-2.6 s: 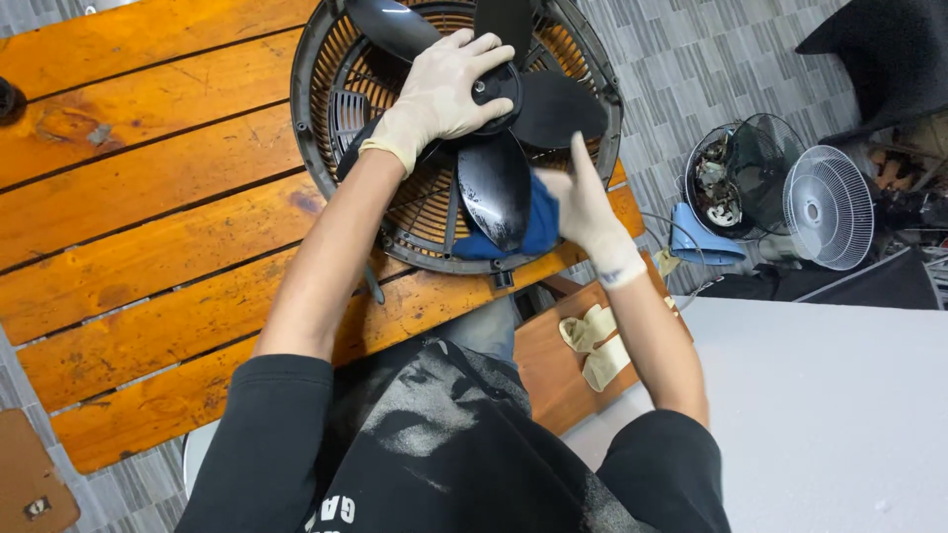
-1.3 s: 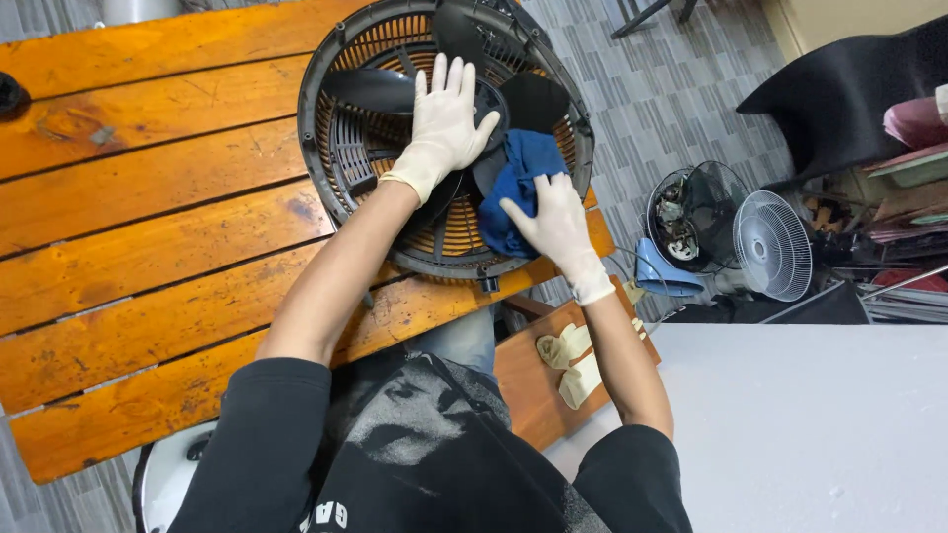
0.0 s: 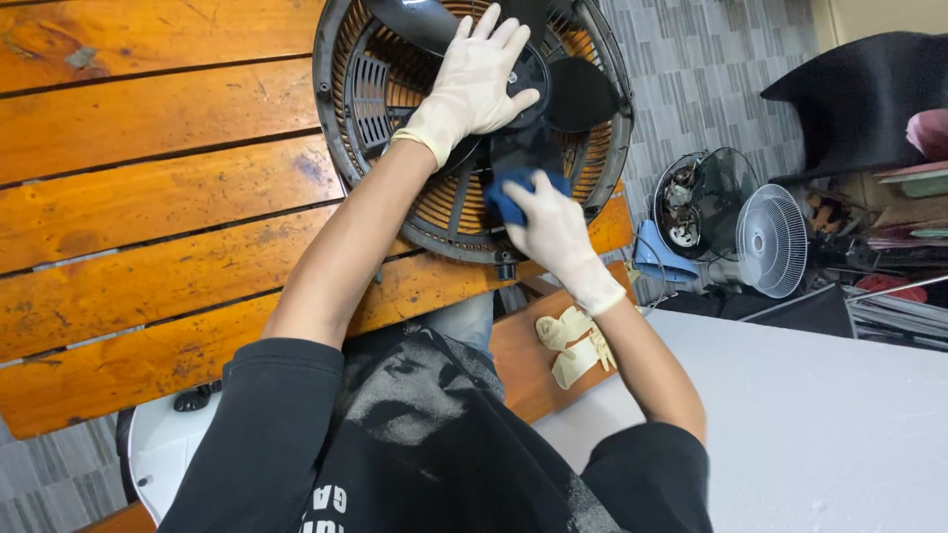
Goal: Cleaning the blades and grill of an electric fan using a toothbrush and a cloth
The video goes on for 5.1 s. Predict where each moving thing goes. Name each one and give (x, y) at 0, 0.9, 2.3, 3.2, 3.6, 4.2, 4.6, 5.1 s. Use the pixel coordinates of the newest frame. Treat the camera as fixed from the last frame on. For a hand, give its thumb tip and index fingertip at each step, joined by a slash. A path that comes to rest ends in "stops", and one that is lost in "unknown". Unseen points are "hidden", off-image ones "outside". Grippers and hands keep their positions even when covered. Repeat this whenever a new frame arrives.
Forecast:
blue cloth: (517, 194) (544, 136) (532, 229) (548, 222) (541, 228) (555, 215) (520, 210) (528, 203)
left hand: (536, 94)/(526, 28) (537, 98)/(527, 28) (534, 71)/(535, 44) stops
right hand: (512, 221)/(504, 184) (547, 155)/(545, 125) (538, 174)/(533, 183) (560, 177)/(540, 180) (557, 180)/(538, 180) (563, 260)/(547, 225) (526, 245)/(509, 225) (536, 240)/(526, 230)

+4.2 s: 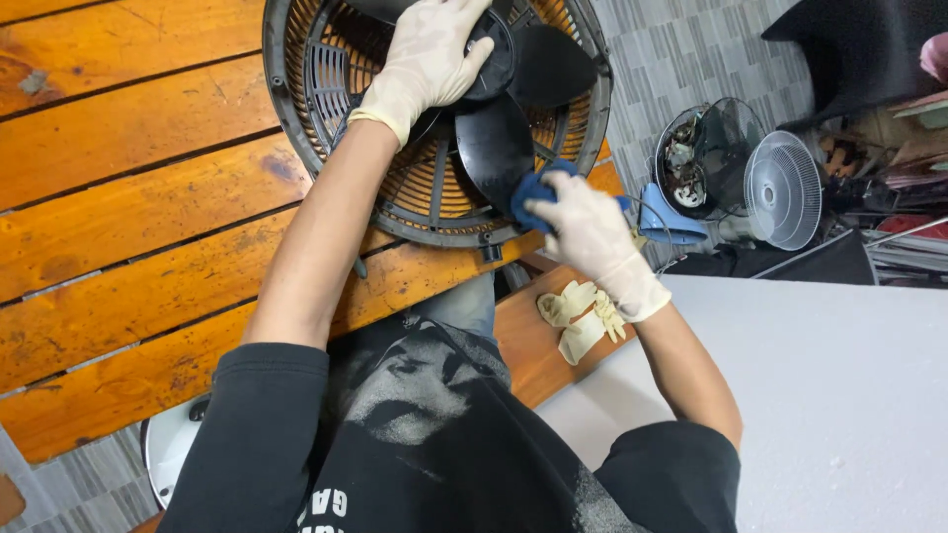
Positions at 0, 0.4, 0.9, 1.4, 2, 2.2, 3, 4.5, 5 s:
blue cloth: (536, 192) (499, 190) (507, 183) (603, 105) (520, 147) (531, 125) (663, 267) (388, 303) (410, 303)
left hand: (487, 40)/outside (492, 40)/outside (493, 44)/outside (503, 56)/(499, 5) (500, 51)/(501, 5) (498, 50)/(500, 5) (435, 91)/(433, 33) (301, 304)/(273, 267) (345, 283)/(338, 246)
right hand: (550, 238)/(529, 204) (510, 226)/(489, 208) (519, 220)/(508, 211) (585, 121)/(606, 71) (494, 194)/(464, 167) (474, 140)/(443, 120) (727, 258)/(716, 234) (464, 293)/(430, 291) (422, 339)/(400, 302)

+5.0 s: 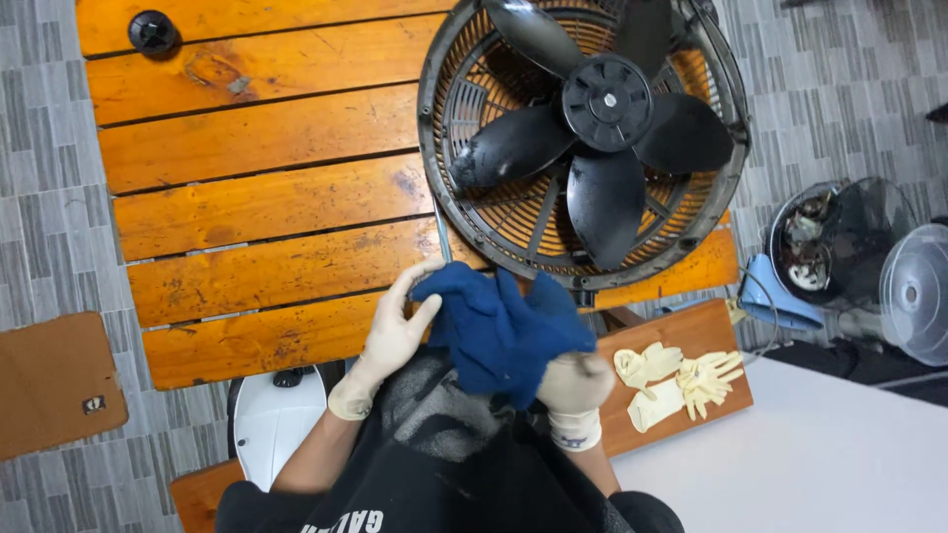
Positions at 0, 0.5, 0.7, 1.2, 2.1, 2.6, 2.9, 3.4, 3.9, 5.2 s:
black electric fan head with blades and grill: (585, 130) (585, 130) (585, 130) (586, 108) (580, 114) (583, 119) (565, 125) (500, 153) (514, 143) (409, 166)
blue cloth: (498, 332) (668, 368) (678, 363) (706, 384) (704, 369) (641, 333) (635, 322) (611, 313) (621, 289) (605, 314)
light blue toothbrush: (441, 231) (441, 231) (441, 231) (441, 231) (441, 231) (441, 231) (441, 231) (441, 231) (441, 231) (215, 234)
left hand: (438, 297)/(440, 262) (446, 262)/(436, 223) (494, 208)/(479, 144) (490, 148)/(482, 79) (469, 263)/(475, 276) (513, 253)/(493, 234) (491, 255)/(474, 228) (410, 275)/(403, 256) (430, 310)/(401, 274) (238, 257)/(194, 225)
right hand: (508, 372)/(493, 330) (578, 400)/(569, 366) (611, 392)/(605, 360) (636, 344)/(633, 325) (696, 321)/(682, 313) (665, 277)/(645, 274) (678, 271)/(661, 268) (637, 268)/(642, 255) (645, 228)/(647, 231) (620, 288)/(617, 286)

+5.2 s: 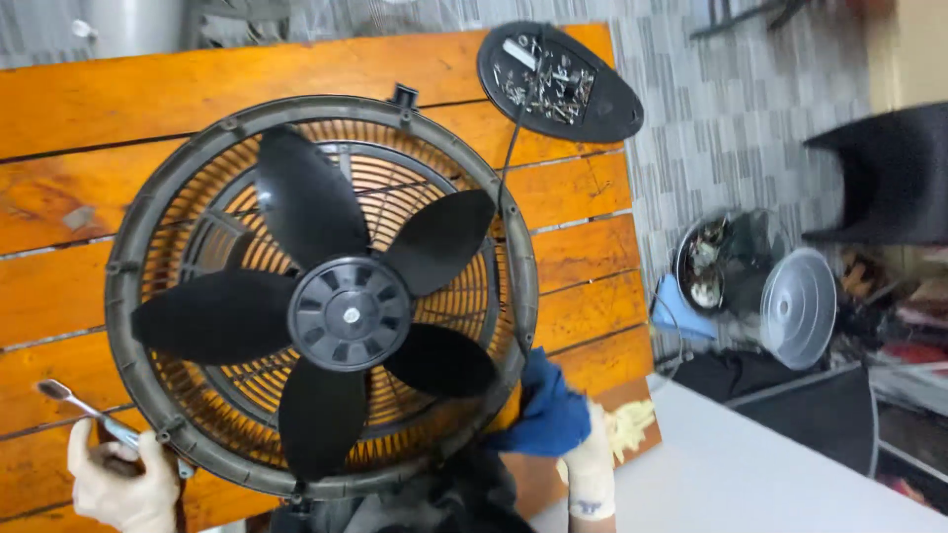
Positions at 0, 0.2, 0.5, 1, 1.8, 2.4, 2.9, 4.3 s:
blue cloth: (544, 410) (577, 393) (622, 388) (682, 382) (628, 337) (666, 358) (697, 351) (607, 298)
light blue toothbrush: (113, 426) (118, 425) (148, 429) stops
black power cord: (511, 148) (511, 148) (511, 148) (479, 88) (686, 69) outside outside outside
left hand: (148, 436)/(84, 420) (133, 445)/(78, 432) (85, 455)/(0, 464) (495, 104)/(467, 91) (696, 96)/(698, 96) outside outside (775, 30)/(752, 73)
right hand: (556, 384)/(553, 376) (549, 353)/(571, 353) (587, 389)/(621, 333) (808, 381)/(851, 324) (745, 388)/(754, 382) (838, 338)/(800, 300) (852, 322)/(892, 251) (639, 276)/(636, 289)

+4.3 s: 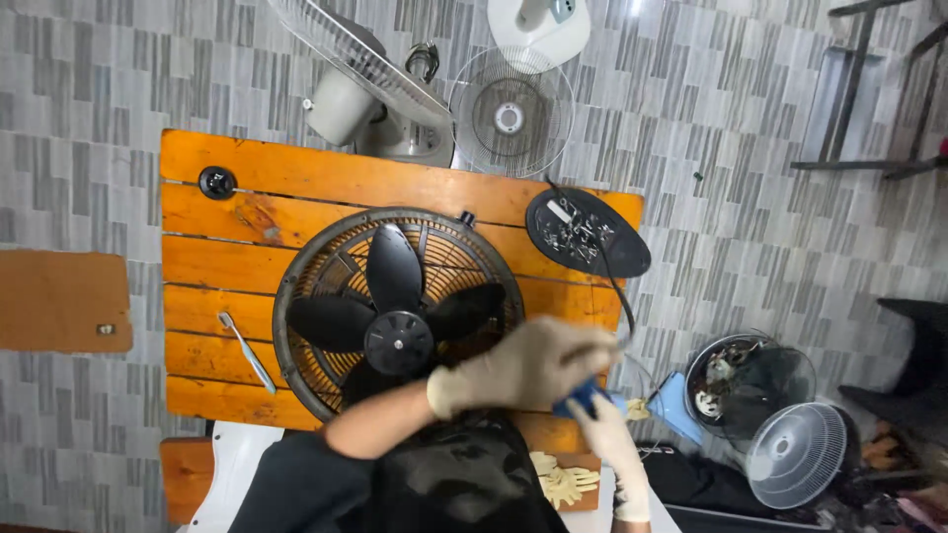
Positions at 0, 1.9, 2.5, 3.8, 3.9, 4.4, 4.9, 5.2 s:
black electric fan head with blades and grill: (400, 323) (400, 323) (400, 323) (406, 316) (398, 307) (400, 301) (413, 320) (415, 338)
blue cloth: (581, 397) (548, 356) (548, 356) (539, 365) (533, 396) (496, 434) (457, 397) (427, 384)
black power cord: (622, 303) hidden (689, 493) outside stops
left hand: (609, 356)/(609, 360) (497, 318)/(507, 303) (592, 435)/(632, 420) (476, 432)/(492, 419) (458, 428)/(468, 413) (455, 430)/(449, 432) (456, 456)/(442, 464) (447, 483)/(426, 497)

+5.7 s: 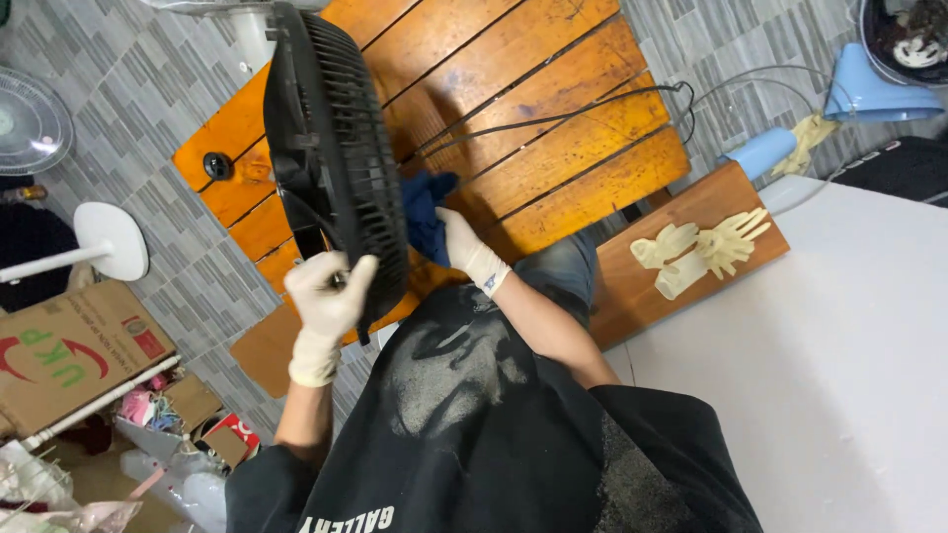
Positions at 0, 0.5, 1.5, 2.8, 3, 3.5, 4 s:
black electric fan head with blades and grill: (338, 163) (286, 162) (272, 158) (291, 163) (301, 162) (299, 165) (309, 164)
blue cloth: (425, 210) (394, 216) (353, 144) (402, 138) (392, 150) (387, 121) (495, 95)
left hand: (370, 259)/(353, 285) (269, 249)/(262, 275) (236, 231)/(232, 261) (281, 240)/(273, 277) (299, 241)/(287, 280) (286, 249)/(284, 288) (314, 249)/(308, 285)
right hand: (421, 206)/(412, 212) (368, 212)/(367, 209) (335, 170)/(328, 157) (395, 132)/(398, 131) (366, 157)/(373, 153) (362, 165)/(358, 145) (521, 97)/(518, 99)

